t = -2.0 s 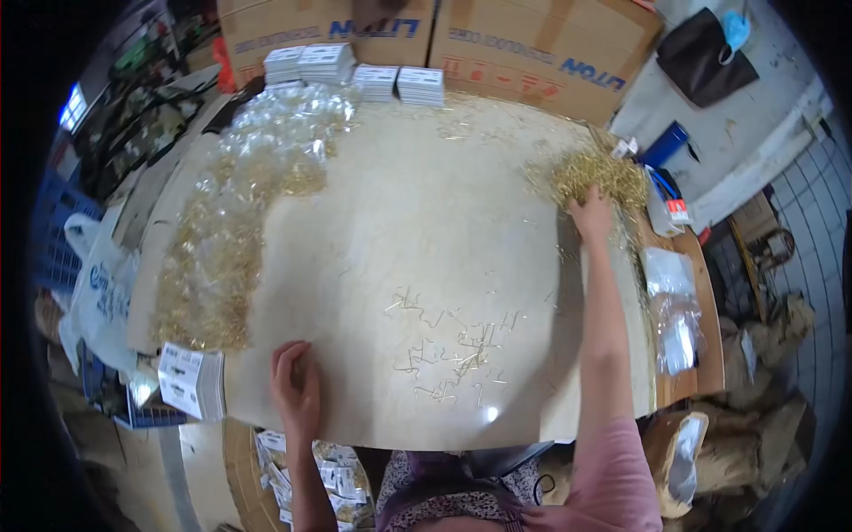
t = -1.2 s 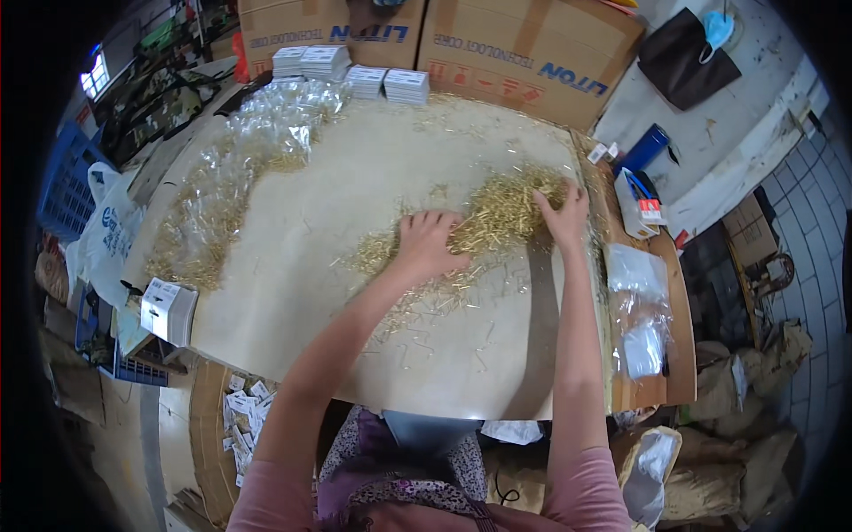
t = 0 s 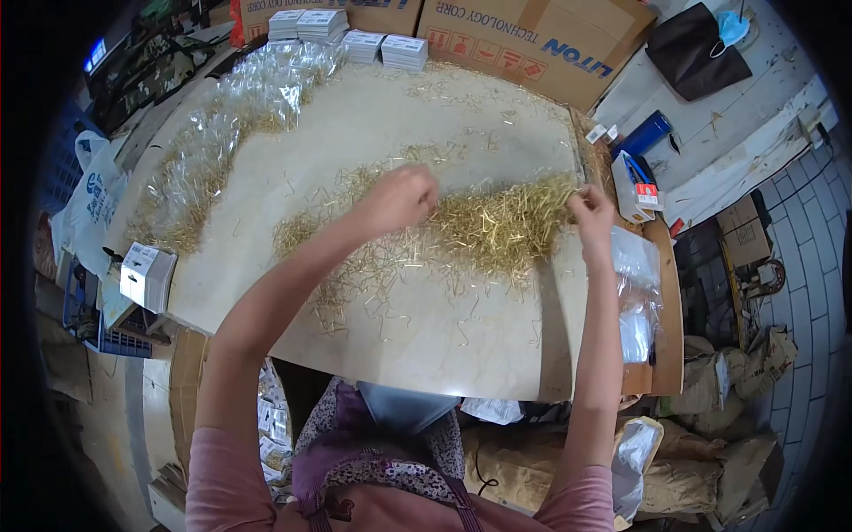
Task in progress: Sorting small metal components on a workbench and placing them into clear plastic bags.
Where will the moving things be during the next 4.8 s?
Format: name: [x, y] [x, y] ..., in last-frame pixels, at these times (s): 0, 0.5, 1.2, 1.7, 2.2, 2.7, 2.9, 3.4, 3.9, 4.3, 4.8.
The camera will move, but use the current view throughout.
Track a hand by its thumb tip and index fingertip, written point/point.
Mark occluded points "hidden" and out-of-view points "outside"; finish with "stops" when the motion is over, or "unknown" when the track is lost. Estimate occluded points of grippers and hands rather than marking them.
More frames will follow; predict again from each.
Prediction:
tangled clump of gold metal pins: [499, 223] [564, 133] [536, 143] [554, 144] stops
left hand: [422, 199]/[427, 198] [500, 159]/[504, 145] [490, 111]/[488, 112] [462, 189]/[470, 165] [488, 129]/[486, 103] [465, 186]/[476, 165] [494, 149]/[501, 136] [501, 134]/[502, 124] [521, 149]/[517, 146] [465, 169]/[467, 155] [375, 272]/[396, 250]
right hand: [575, 193]/[576, 191] [632, 134]/[645, 134] [525, 144]/[522, 141] [513, 165]/[523, 165] [555, 146]/[562, 149] [503, 189]/[529, 173] [509, 177]/[514, 165] [539, 158]/[542, 156] [561, 148]/[560, 150] [583, 151]/[581, 150] [549, 153]/[545, 150]

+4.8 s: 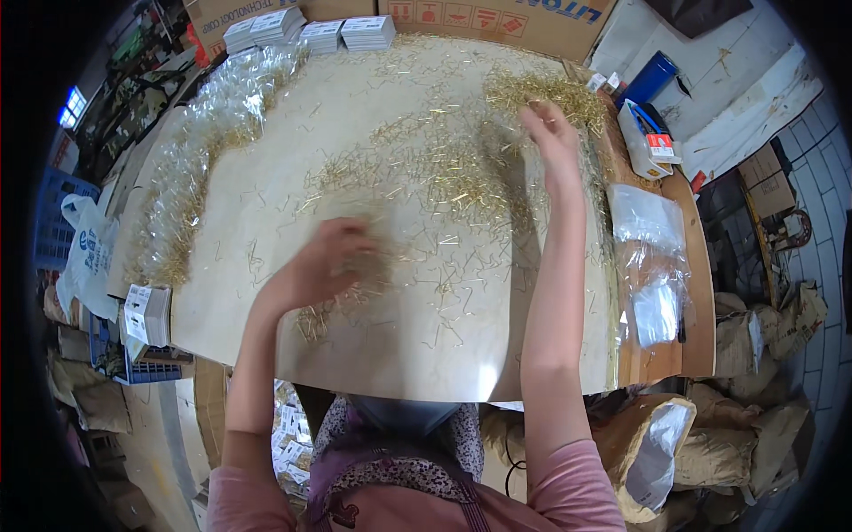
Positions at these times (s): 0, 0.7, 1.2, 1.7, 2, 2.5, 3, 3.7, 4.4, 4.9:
left hand: [353, 275]/[370, 249] [363, 209]/[373, 190] [374, 117]/[394, 96] [379, 193]/[394, 167] [398, 193]/[401, 183] [443, 232]/[447, 204] [407, 244]/[410, 229] [255, 239]/[226, 222] [397, 302]/[390, 277] [406, 269]/[402, 249]
right hand: [529, 109]/[526, 107] [466, 195]/[473, 166] [544, 130]/[551, 119] [427, 239]/[443, 200] [471, 229]/[472, 213] [510, 204]/[519, 181] [493, 255]/[493, 237] [479, 288]/[489, 254] [456, 299]/[455, 280] [645, 301]/[655, 284]

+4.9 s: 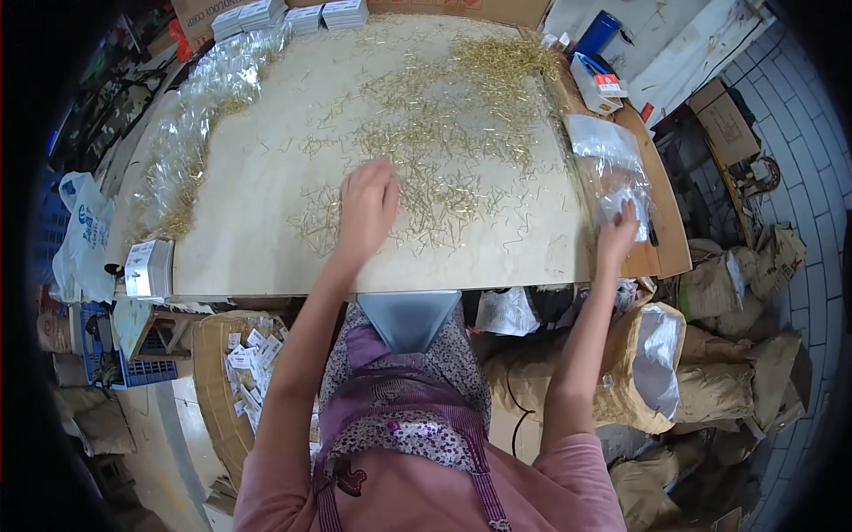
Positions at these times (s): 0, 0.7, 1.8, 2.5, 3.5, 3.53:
small clear plastic bag: hidden [624, 213] [424, 332] [416, 387] [415, 377] [415, 377]
left hand: [399, 188]/[394, 172] [388, 159]/[390, 153] [417, 332]/[419, 326] [405, 366]/[395, 381] [410, 360]/[407, 353] [410, 360]/[407, 353]
right hand: [614, 214]/[621, 199] [613, 224]/[622, 224] [438, 333]/[444, 307] [435, 362]/[437, 374] [415, 258]/[408, 249] [419, 256]/[411, 247]

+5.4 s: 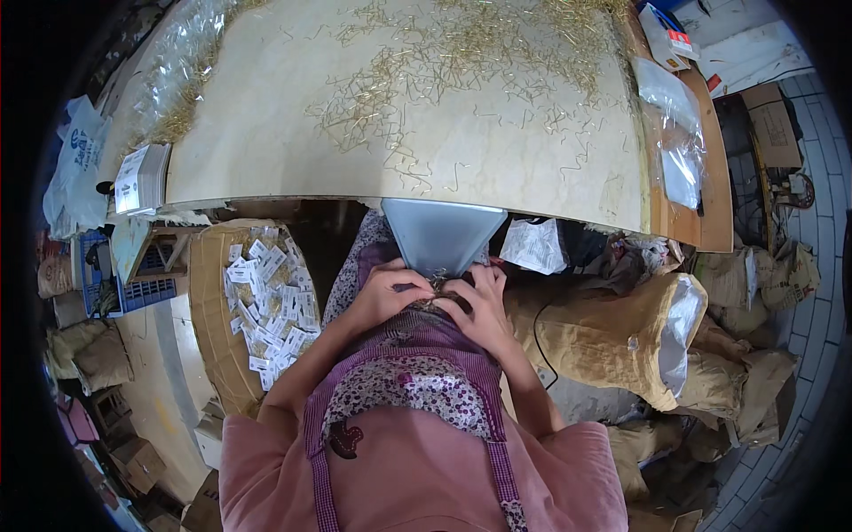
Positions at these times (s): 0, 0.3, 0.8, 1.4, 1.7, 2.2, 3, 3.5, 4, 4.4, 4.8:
small clear plastic bag: [434, 298] [436, 296] [421, 289] [185, 134] [180, 124] stops
small clear plastic bag: hidden hidden hidden hidden [680, 163] [551, 204] [434, 309] [440, 293] [439, 298] stops
left hand: [425, 295]/[427, 288] [424, 298]/[425, 294] [404, 280]/[403, 277] [183, 136]/[174, 135] [194, 131]/[163, 127] [363, 200]/[338, 162] [429, 283]/[418, 291] [415, 287]/[414, 282] [429, 288]/[428, 277] [429, 284]/[428, 276] [429, 294]/[428, 287]
right hand: [440, 304]/[447, 282] [438, 304]/[438, 284] [455, 282]/[449, 271] [658, 172]/[668, 161] [671, 170]/[680, 168] [588, 198]/[580, 193] [452, 281]/[450, 276] [460, 264]/[476, 258] [409, 124]/[408, 100] [456, 161]/[454, 136] [428, 218]/[440, 191]

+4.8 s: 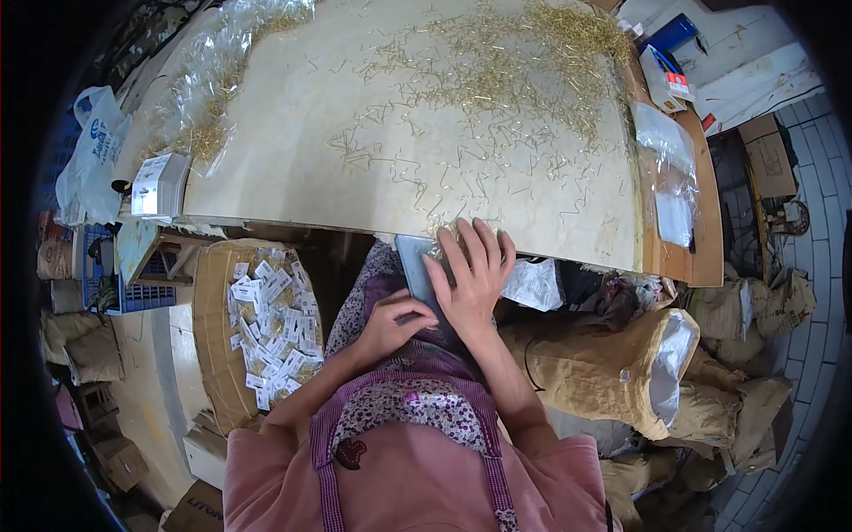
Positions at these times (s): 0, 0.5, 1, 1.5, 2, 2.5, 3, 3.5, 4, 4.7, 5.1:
small clear plastic bag: [441, 334] [447, 321] [447, 324] [443, 327] [435, 343] [215, 150] stops
small clear plastic bag: hidden hidden hidden hidden hidden [675, 209] [640, 234] [441, 323] [464, 302] [433, 339] [434, 351]
small clear plastic bag: hidden hidden hidden hidden hidden hidden hidden [437, 327] [397, 331] hidden hidden
left hand: [432, 325]/[431, 320] [430, 321]/[430, 316] [432, 326]/[434, 321] [431, 327]/[433, 323] [429, 343]/[431, 341] [213, 148]/[214, 145] [276, 173]/[257, 154] [436, 299]/[430, 300] [405, 301]/[391, 314] [424, 319]/[429, 311] [424, 339]/[413, 340]
right hand: [436, 255]/[449, 230] [488, 291]/[482, 279] [466, 316]/[463, 303] [458, 325]/[457, 311] [444, 344]/[436, 332] [665, 215]/[673, 205] [648, 230]/[641, 225] [457, 295]/[459, 277] [494, 281]/[490, 282] [449, 319]/[447, 306] [454, 334]/[457, 344]

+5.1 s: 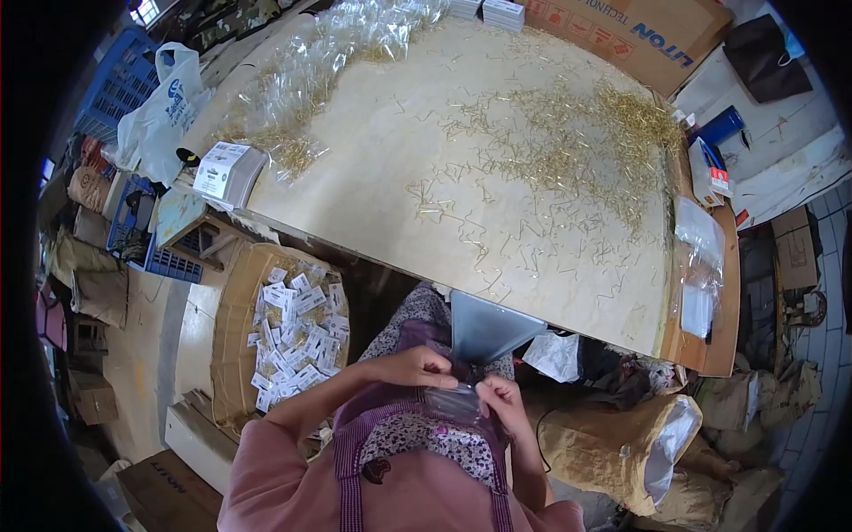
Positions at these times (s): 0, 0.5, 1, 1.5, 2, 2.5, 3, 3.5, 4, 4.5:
small clear plastic bag: [455, 399] [455, 382] [467, 379] [467, 379] [467, 382] [469, 382] [466, 381] [456, 397] [296, 165] [302, 166]
left hand: [449, 386]/[437, 385] [443, 364]/[444, 362] [453, 369]/[455, 367] [459, 370]/[457, 362] [460, 373]/[458, 363] [460, 374]/[458, 369] [455, 374]/[455, 371] [450, 386]/[451, 381] [292, 167]/[287, 164] [373, 210]/[401, 208]
right hand: [477, 387]/[477, 396] [478, 371]/[485, 371] [557, 258]/[597, 233] [494, 251]/[522, 217] [484, 260]/[492, 234] [505, 341]/[499, 323] [478, 380]/[484, 363] [464, 393]/[461, 379] [513, 205]/[526, 174] [562, 231]/[572, 208]

